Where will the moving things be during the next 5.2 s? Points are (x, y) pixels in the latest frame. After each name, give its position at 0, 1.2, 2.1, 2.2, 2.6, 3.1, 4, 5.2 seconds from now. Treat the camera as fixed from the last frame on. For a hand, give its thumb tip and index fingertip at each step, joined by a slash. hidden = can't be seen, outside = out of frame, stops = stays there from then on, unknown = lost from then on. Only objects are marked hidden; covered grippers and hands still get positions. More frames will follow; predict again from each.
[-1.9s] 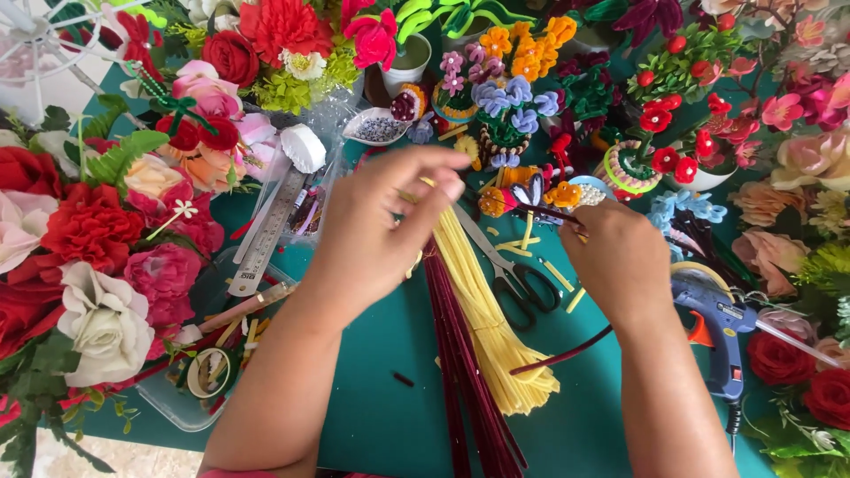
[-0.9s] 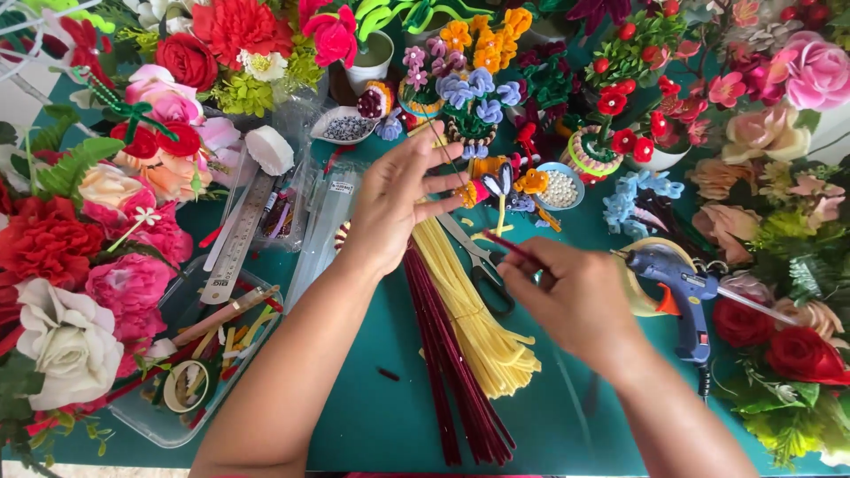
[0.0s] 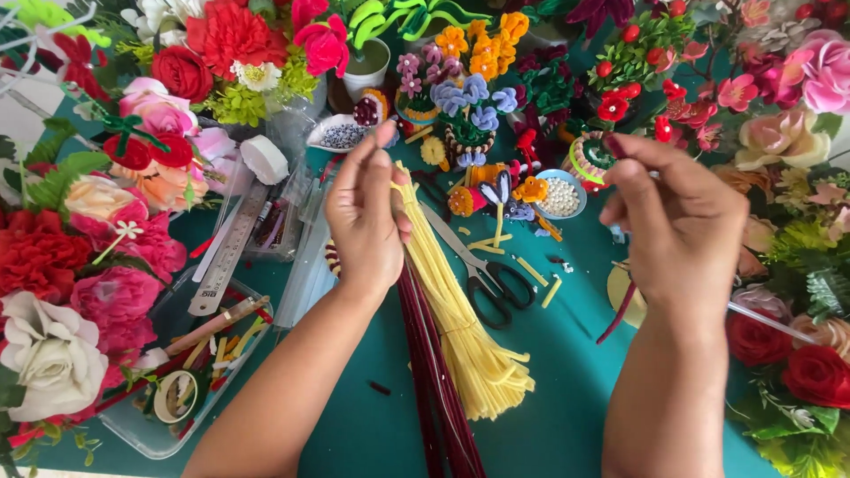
maroon pipe cleaner: (634, 272) (559, 263) (543, 278) (543, 278) (541, 280) (539, 281) (535, 286) (533, 299)
thin green floral wire: hidden (424, 323) (406, 331) (406, 331) (405, 333) (399, 338) (393, 345) (404, 344)
left hand: (380, 159)/(386, 125) (473, 230)/(484, 218) (470, 236)/(467, 209) (472, 234)/(467, 207) (470, 230)/(466, 207) (468, 230)/(466, 208) (463, 230)/(467, 217) (467, 229)/(464, 225)
right hand: (625, 163)/(617, 142) (518, 208)/(508, 195) (492, 221)/(483, 209) (492, 220)/(480, 208) (487, 223)/(478, 211) (487, 221)/(476, 211) (483, 221)/(473, 218) (475, 218)/(471, 219)

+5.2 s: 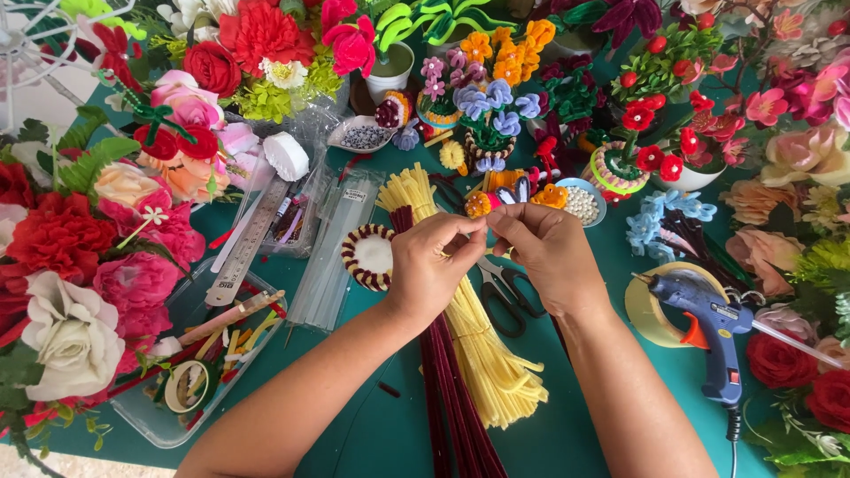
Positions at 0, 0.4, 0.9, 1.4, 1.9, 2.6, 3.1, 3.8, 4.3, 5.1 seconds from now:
maroon pipe cleaner: (547, 303) (547, 308) (590, 280) (566, 286) (536, 268) (524, 241) (521, 236) (540, 286) (531, 310) (531, 312)
thin green floral wire: (414, 343) (413, 345) (466, 354) (490, 284) (511, 301) (514, 298) hidden hidden (527, 321) (530, 326)
left hand: (483, 229)/(480, 225) (483, 232)/(487, 221) (513, 271)/(533, 275) (462, 201)/(481, 189) (464, 198)/(472, 191) (470, 206)/(474, 209) (466, 202)/(474, 205) (472, 206)/(479, 202) (476, 213)/(485, 203) (474, 208)/(485, 194)
right hand: (491, 219)/(487, 220) (493, 219)/(483, 219) (629, 149)/(622, 159) (480, 206)/(465, 208) (479, 208)/(474, 203) (479, 226)/(477, 216) (477, 217)/(472, 212) (480, 216)/(480, 212) (481, 230)/(479, 228) (486, 220)/(481, 217)

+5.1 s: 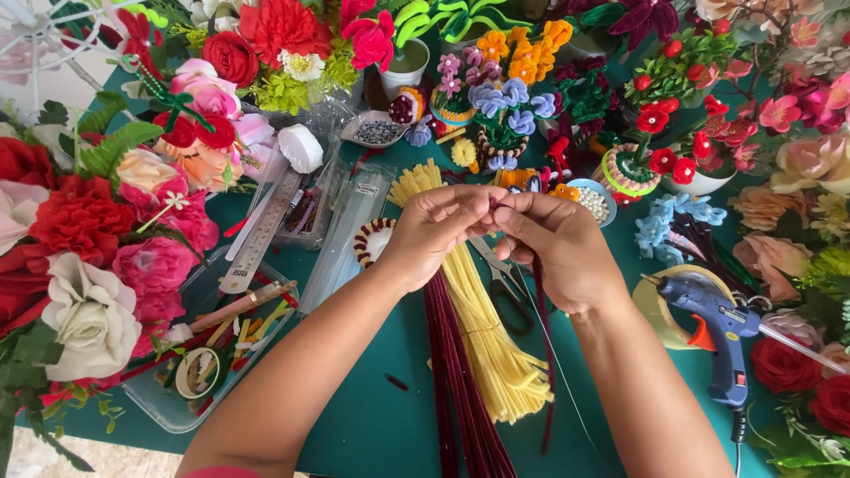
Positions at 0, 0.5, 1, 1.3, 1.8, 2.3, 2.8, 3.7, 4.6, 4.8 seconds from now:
maroon pipe cleaner: (542, 308) (555, 315) (538, 299) (552, 306) (547, 300) (571, 286) (539, 248) (558, 305) (564, 298) (573, 295)
left hand: (489, 204)/(500, 190) (492, 205)/(499, 198) (493, 205)/(505, 191) (491, 209)/(497, 198) (490, 199)/(499, 196) (490, 205)/(497, 207) (495, 210)/(499, 204) (488, 195)/(503, 201) (496, 208)/(502, 208) (500, 214)/(506, 216)
right hand: (499, 216)/(495, 213) (493, 218)/(495, 217) (501, 221)/(498, 213) (502, 223)/(500, 223) (505, 222)/(503, 216) (496, 223)/(495, 218) (498, 221)/(506, 214) (506, 222)/(497, 218) (511, 223)/(504, 229) (520, 223)/(508, 232)

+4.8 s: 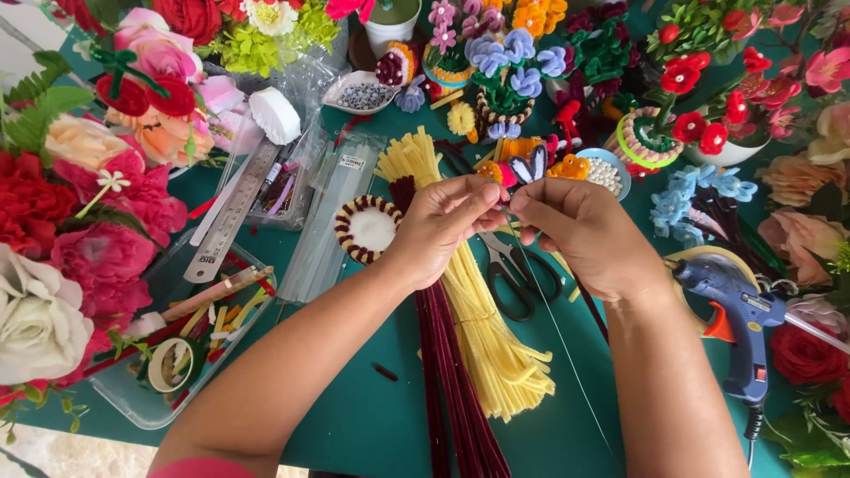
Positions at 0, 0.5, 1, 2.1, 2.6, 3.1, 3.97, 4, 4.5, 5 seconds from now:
maroon pipe cleaner: (579, 285) (544, 238) (561, 266) (566, 293) (558, 298) (526, 234) (554, 284) (558, 283) (533, 237) (564, 266)
thin green floral wire: (552, 319) hidden hidden (544, 305) (539, 289) (541, 295) (545, 307) (548, 309) (546, 305) (544, 301)
left hand: (497, 192)/(504, 195) (484, 181)/(490, 181) (484, 181)/(491, 191) (499, 192)/(509, 192) (488, 187)/(504, 180) (484, 190)/(494, 195) (495, 192)/(504, 192) (498, 194)/(509, 193) (490, 193)/(495, 204) (494, 194)/(496, 200)
right hand: (521, 202)/(507, 212) (499, 201)/(498, 195) (493, 216)/(491, 211) (503, 210)/(497, 211) (505, 214)/(501, 204) (498, 208)/(498, 205) (506, 216)/(504, 211) (508, 217)/(506, 213) (501, 210)/(501, 209) (506, 215)/(500, 209)

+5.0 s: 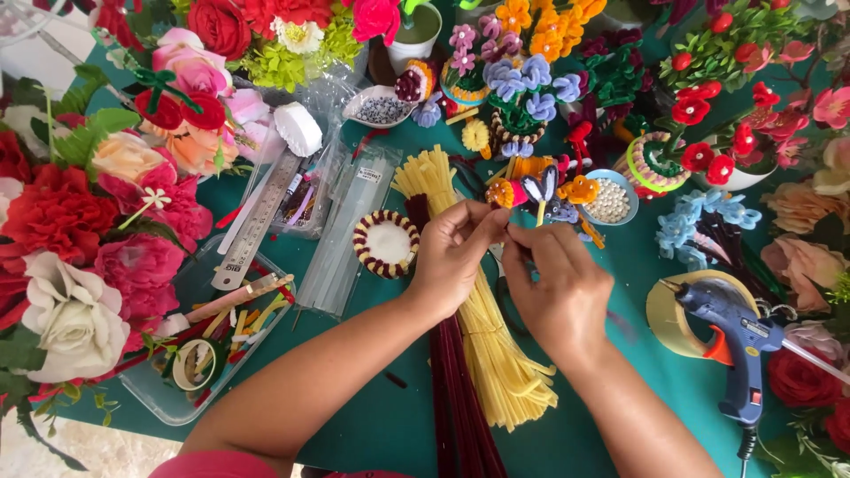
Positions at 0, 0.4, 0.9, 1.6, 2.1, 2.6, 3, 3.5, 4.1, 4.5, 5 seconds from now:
maroon pipe cleaner: (571, 289) (572, 316) (569, 313) (571, 307) (572, 297) (566, 297) (576, 310) (564, 308) (562, 293) (546, 258) (579, 310)
thin green floral wire: (551, 321) (549, 318) (556, 329) (564, 345) (558, 347) (555, 332) (552, 320) (559, 340) (554, 334) (552, 320) (550, 303)
left hand: (507, 216)/(508, 221) (513, 222)/(517, 220) (514, 224)/(524, 216) (510, 223)/(513, 225) (505, 218)/(516, 221) (502, 213)/(495, 232) (510, 215)/(513, 218) (503, 219)/(510, 220) (508, 211)/(519, 217) (508, 220)/(508, 229) (514, 218)/(511, 229)

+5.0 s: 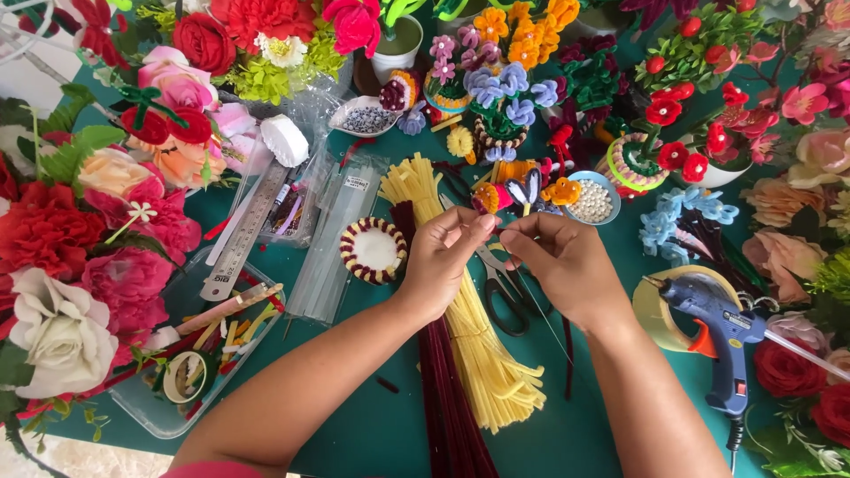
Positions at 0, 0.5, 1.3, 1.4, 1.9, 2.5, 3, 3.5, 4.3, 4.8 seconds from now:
maroon pipe cleaner: (562, 308) (550, 306) (549, 305) (558, 308) (546, 278) (528, 258) (540, 280) (554, 316) (526, 260) (556, 311)
thin green floral wire: (534, 303) (527, 314) (536, 332) (535, 329) (533, 324) hidden hidden (529, 333) (534, 334) (537, 334)
left hand: (495, 220)/(494, 232) (489, 218)/(497, 204) (490, 218)/(495, 196) (493, 218)/(494, 201) (480, 210)/(487, 192) (484, 214)/(487, 209) (496, 225)/(494, 219) (490, 223)/(491, 206) (492, 229)/(486, 222) (493, 220)/(496, 198)
right hand: (514, 237)/(499, 239) (501, 238)/(497, 237) (501, 241)/(496, 243) (502, 243)/(498, 250) (496, 238)/(492, 234) (497, 243)/(493, 239) stops

